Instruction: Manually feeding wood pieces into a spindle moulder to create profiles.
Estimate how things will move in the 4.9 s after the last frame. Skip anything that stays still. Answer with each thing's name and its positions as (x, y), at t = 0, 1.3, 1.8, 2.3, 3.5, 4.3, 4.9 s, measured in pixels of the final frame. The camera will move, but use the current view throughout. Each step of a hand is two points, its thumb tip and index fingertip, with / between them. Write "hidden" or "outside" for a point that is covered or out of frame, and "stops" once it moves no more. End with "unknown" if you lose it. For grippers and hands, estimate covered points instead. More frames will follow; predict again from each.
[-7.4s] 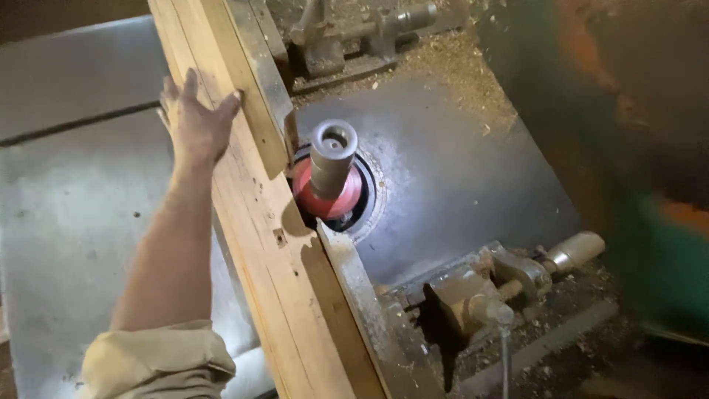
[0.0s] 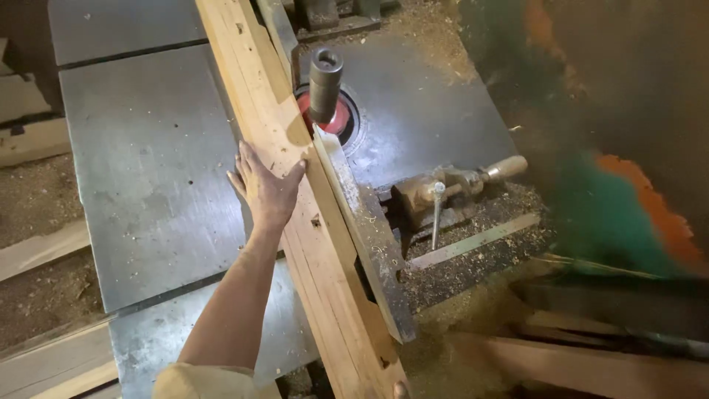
long notched wooden plank: (295, 199) (277, 140) (291, 175) (294, 205) (305, 219) (294, 190) (263, 133)
left hand: (305, 166)/(242, 144) (293, 138)/(227, 115) (296, 128)/(229, 102) (290, 137)/(230, 112) (337, 245)/(274, 217) (330, 237)/(266, 212) (324, 225)/(255, 201)

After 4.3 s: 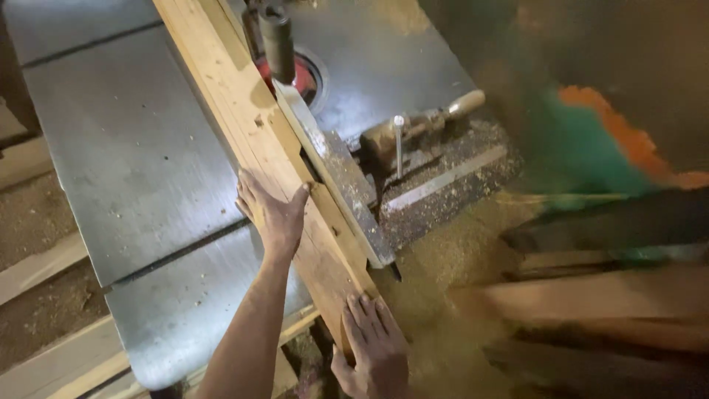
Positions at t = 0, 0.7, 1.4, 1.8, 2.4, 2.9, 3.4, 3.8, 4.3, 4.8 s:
long notched wooden plank: (264, 144) (225, 94) (221, 87) (217, 82) (220, 86) (212, 81) (202, 65) (201, 56) (194, 38) (191, 35)
left hand: (307, 189)/(242, 172) (298, 178)/(229, 162) (292, 165)/(223, 150) (288, 158)/(218, 143) (283, 151)/(212, 136) (274, 135)/(205, 120) (266, 123)/(197, 106) (264, 116)/(195, 100) (261, 111)/(193, 94) (256, 108)/(190, 90)

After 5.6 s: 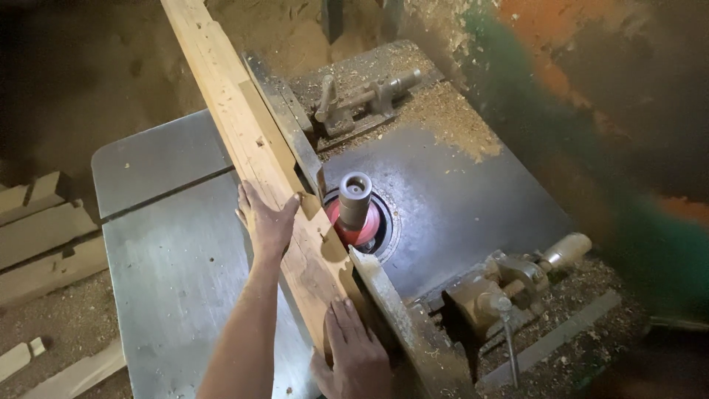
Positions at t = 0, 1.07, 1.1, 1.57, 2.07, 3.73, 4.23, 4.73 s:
long notched wooden plank: (253, 150) (250, 143) (249, 144) (244, 129) (243, 132) hidden outside outside
left hand: (297, 197)/(241, 182) (317, 237)/(269, 216) (317, 237)/(269, 216) (302, 211)/(254, 193) (263, 202)/(230, 197) outside outside outside
right hand: (319, 353)/(333, 307) (311, 319)/(326, 282) (311, 318)/(326, 282) (294, 285)/(310, 252) (261, 275)/(274, 243) unknown

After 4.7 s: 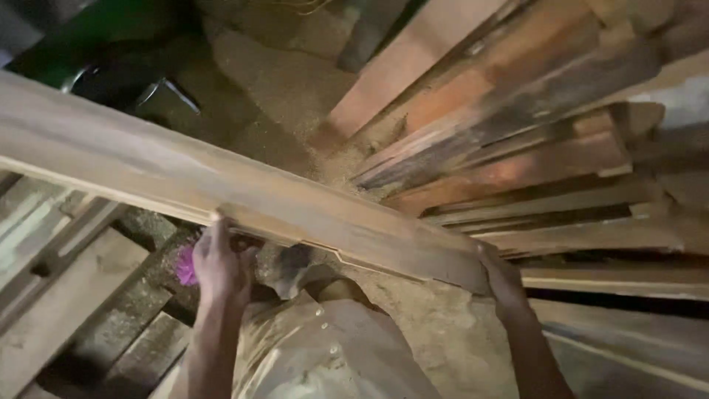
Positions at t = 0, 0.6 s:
long notched wooden plank: (249, 199) (299, 208)
left hand: (211, 214)/(234, 214) (145, 217)/(163, 206)
right hand: (483, 240)/(478, 239) (516, 230)/(525, 261)

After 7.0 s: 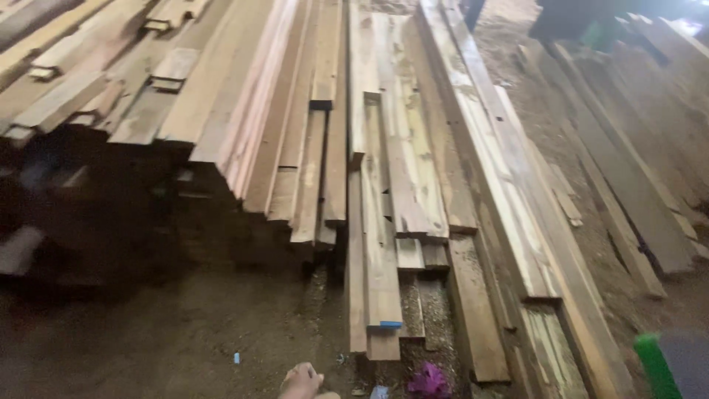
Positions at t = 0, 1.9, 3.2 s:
short wooden piece with tenon ends: hidden (124, 76) outside
left hand: (320, 378)/(312, 380) (89, 92)/(101, 93) (442, 396)/outside

